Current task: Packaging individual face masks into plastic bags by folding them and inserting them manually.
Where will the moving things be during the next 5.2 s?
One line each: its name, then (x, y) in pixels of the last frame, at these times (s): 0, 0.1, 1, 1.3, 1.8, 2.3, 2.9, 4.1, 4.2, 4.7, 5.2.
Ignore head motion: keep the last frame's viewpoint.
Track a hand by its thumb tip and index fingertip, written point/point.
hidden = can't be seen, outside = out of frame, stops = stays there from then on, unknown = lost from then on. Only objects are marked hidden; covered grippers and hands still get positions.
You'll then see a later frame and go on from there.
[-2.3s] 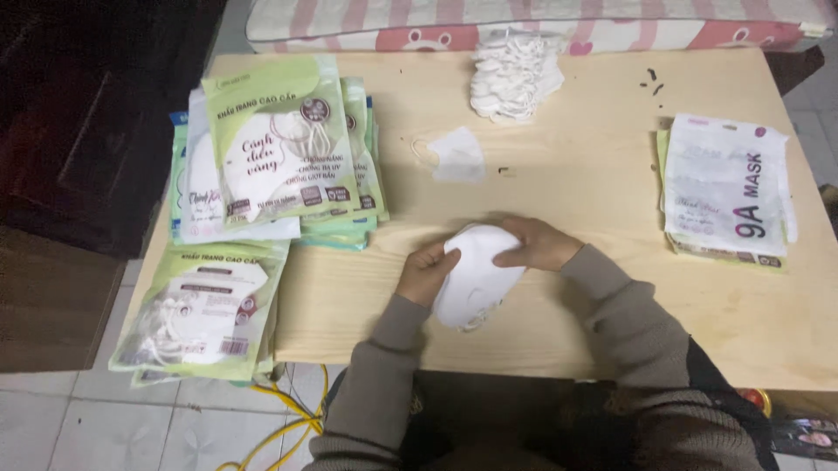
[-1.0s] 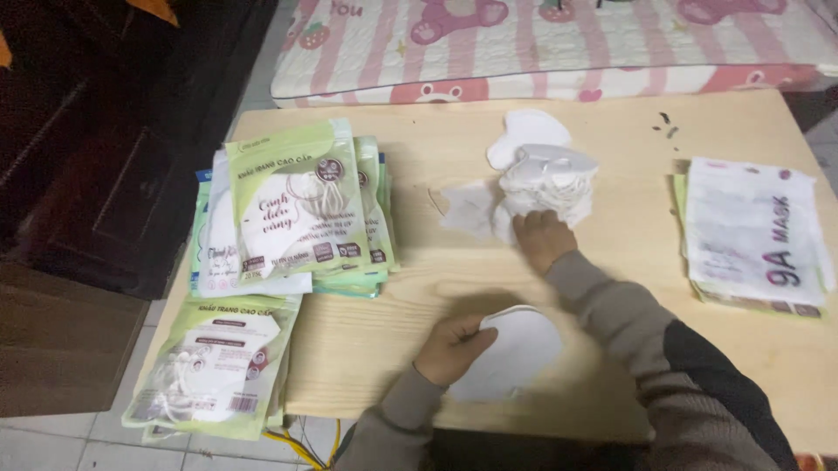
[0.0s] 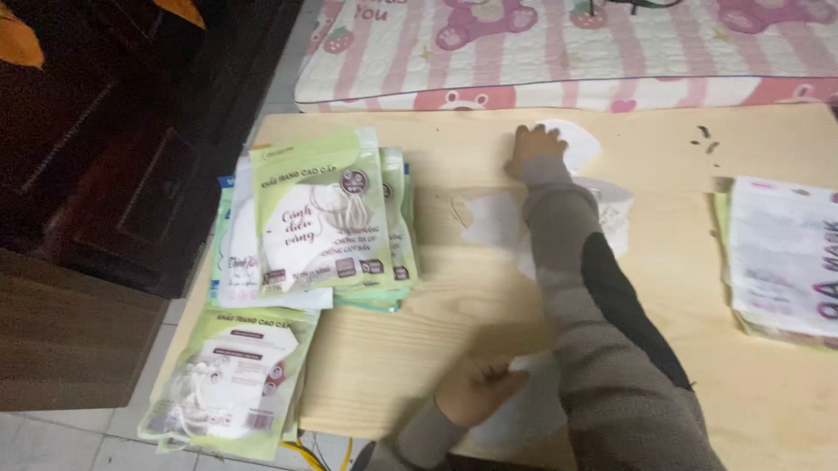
stack of folded white masks: (526, 403) (522, 409) (532, 392) (531, 400) (521, 424) (518, 398) (517, 397) (518, 369) stops
loose pile of white masks: (596, 220) (596, 220) (564, 256) (563, 293) (567, 302) (561, 257) stops
single white mask: (567, 143) (569, 144) (630, 225) (627, 282) (627, 282) hidden hidden hidden hidden hidden hidden
single white mask: hidden hidden hidden hidden hidden (586, 292) (591, 299) (521, 366) (520, 367) hidden hidden
left hand: (523, 375)/(504, 390) (522, 374)/(520, 383) (513, 365)/(523, 357) (525, 373)/(534, 365) (515, 388)/(527, 381) (503, 368)/(513, 356) (502, 367)/(510, 356) (497, 337)/(503, 329) stops
right hand: (512, 156)/(525, 133) (520, 156)/(528, 131) (580, 232)/(577, 225) (578, 305)/(570, 276) (567, 357)/(556, 307) (612, 300)/(616, 269) (623, 305)/(641, 284) (552, 339)/(552, 334) (548, 339)/(549, 336) (600, 305)/(631, 272) (594, 303)/(628, 271)

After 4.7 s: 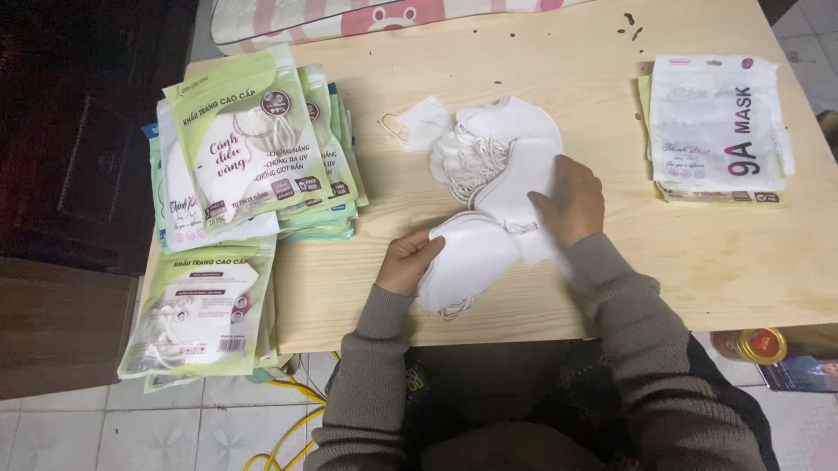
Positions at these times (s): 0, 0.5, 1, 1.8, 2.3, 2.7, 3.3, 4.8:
stack of folded white masks: (466, 262) (466, 262) (465, 263) (470, 262) (441, 278) (455, 259) (468, 260) (460, 252)
single white mask: (521, 184) (523, 187) (539, 185) (471, 260) hidden hidden hidden hidden
left hand: (443, 238)/(447, 231) (443, 238)/(447, 230) (443, 238)/(447, 232) (452, 236)/(452, 228) (428, 235)/(423, 217) (423, 234)/(457, 229) (463, 225)/(494, 229) (421, 208)/(448, 208)
right hand: (534, 193)/(558, 157) (530, 194)/(558, 159) (568, 175)/(577, 167) (491, 234)/(491, 218) (486, 262)/(471, 245) (482, 277)/(478, 238) (505, 245)/(493, 220) (475, 292)/(468, 251)

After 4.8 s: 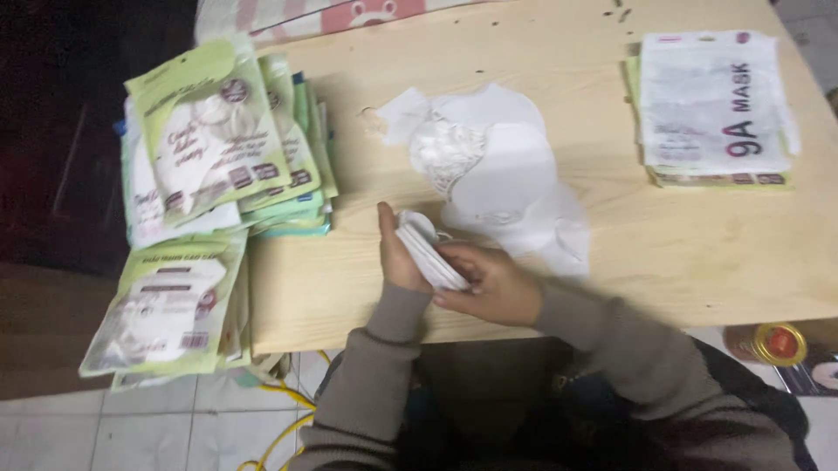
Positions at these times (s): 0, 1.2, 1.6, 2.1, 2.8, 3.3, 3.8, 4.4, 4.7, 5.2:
stack of folded white masks: (429, 254) (430, 271) (432, 272) (435, 271) stops
left hand: (389, 209)/(423, 210) (389, 206)/(413, 240) (388, 207)/(417, 237) (394, 214)/(434, 222) (397, 215)/(433, 216) (400, 217)/(428, 213) stops
right hand: (441, 294)/(433, 251) (459, 276)/(436, 264) (455, 286)/(441, 263) (448, 293)/(433, 264) (445, 294)/(432, 262) (448, 288)/(434, 254) (456, 269)/(432, 255) (450, 276)/(432, 253) (445, 282)/(428, 259) (454, 274)/(431, 255)

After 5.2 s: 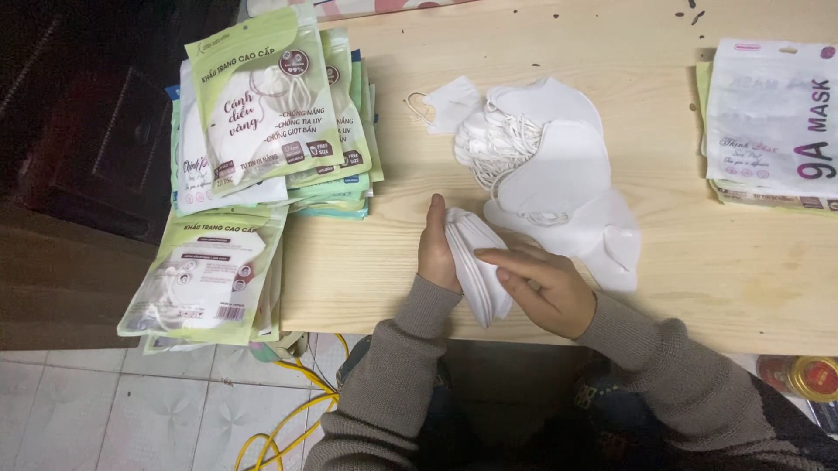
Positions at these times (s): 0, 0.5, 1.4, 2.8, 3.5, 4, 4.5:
stack of folded white masks: (479, 266) (480, 266) (489, 255) (468, 219) (454, 217) (442, 219) (341, 245)
white 9A MASK bag: (776, 114) (776, 114) (776, 114) (776, 114) (800, 116) (806, 116) (579, 266)
left hand: (438, 209)/(462, 206) (439, 208)/(461, 204) (450, 201)/(456, 200) (479, 234)/(473, 213) (468, 235)/(459, 207) (462, 238)/(445, 209) (391, 264)/(357, 252)
right hand: (502, 271)/(480, 250) (503, 271)/(485, 241) (504, 261)/(508, 220) (596, 215)/(590, 201) (707, 171)/(726, 162) (762, 150)/(769, 146) (541, 191)/(526, 188)

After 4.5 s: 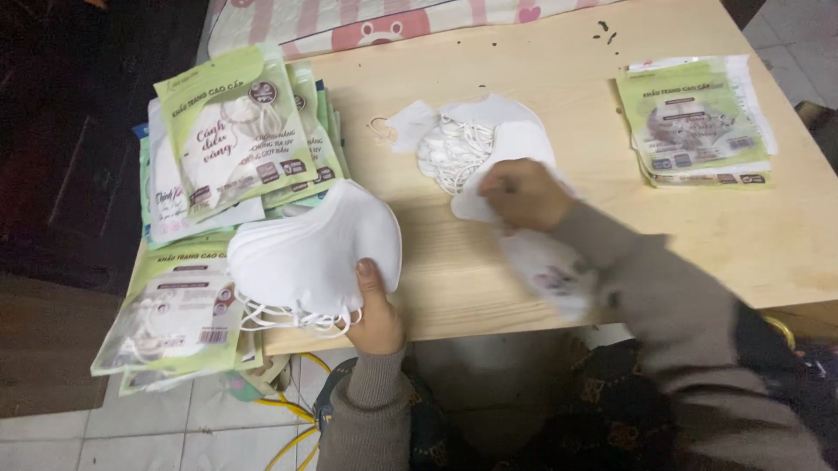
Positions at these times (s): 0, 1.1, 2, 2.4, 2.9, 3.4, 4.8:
stack of folded white masks: (317, 259) (627, 228) (625, 330) (523, 349) (522, 355) (543, 333) (503, 270)
white 9A MASK bag: (540, 255) (481, 267) (418, 272) (459, 273) (468, 267) (458, 259) (481, 265)
left hand: (366, 272)/(332, 266) (559, 270)/(519, 225) (450, 287)/(454, 261) (469, 298)/(479, 278) (451, 289)/(457, 259) (471, 285)/(472, 257) (502, 279)/(506, 256)
right hand: (497, 192)/(483, 191) (664, 231)/(657, 206) (641, 304)/(609, 297) (521, 336)/(509, 341) (515, 336)/(503, 345) (563, 284)/(534, 267) (526, 288)/(518, 278)

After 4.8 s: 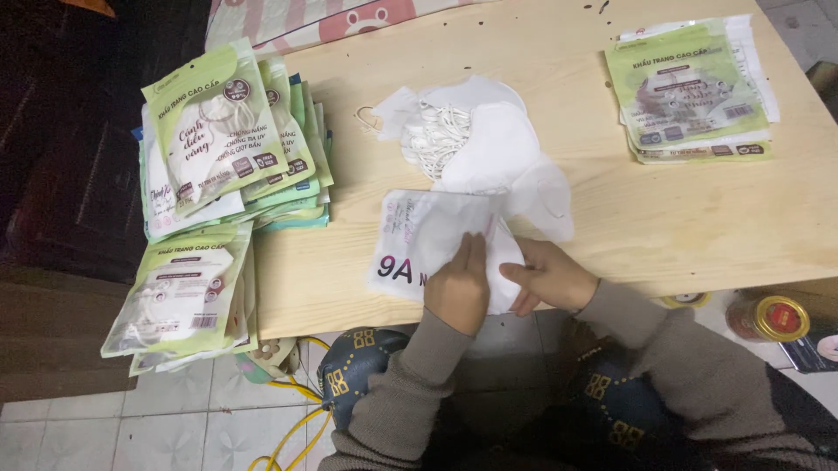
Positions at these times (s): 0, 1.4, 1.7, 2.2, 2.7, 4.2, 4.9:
white 9A MASK bag: (443, 246) (450, 267) (422, 233) (456, 280) (427, 270) (291, 295) (294, 288)
left hand: (474, 260)/(477, 236) (449, 290)/(458, 254) (408, 286)/(406, 256) (407, 267)/(418, 270) (363, 257)/(383, 254) (468, 423)/(479, 406) (411, 188)/(420, 183)
right hand: (500, 268)/(497, 259) (481, 262)/(481, 279) (521, 231)/(521, 193) (485, 249)/(476, 235) (469, 285)/(462, 262) (315, 289)/(325, 287) (492, 162)/(525, 111)

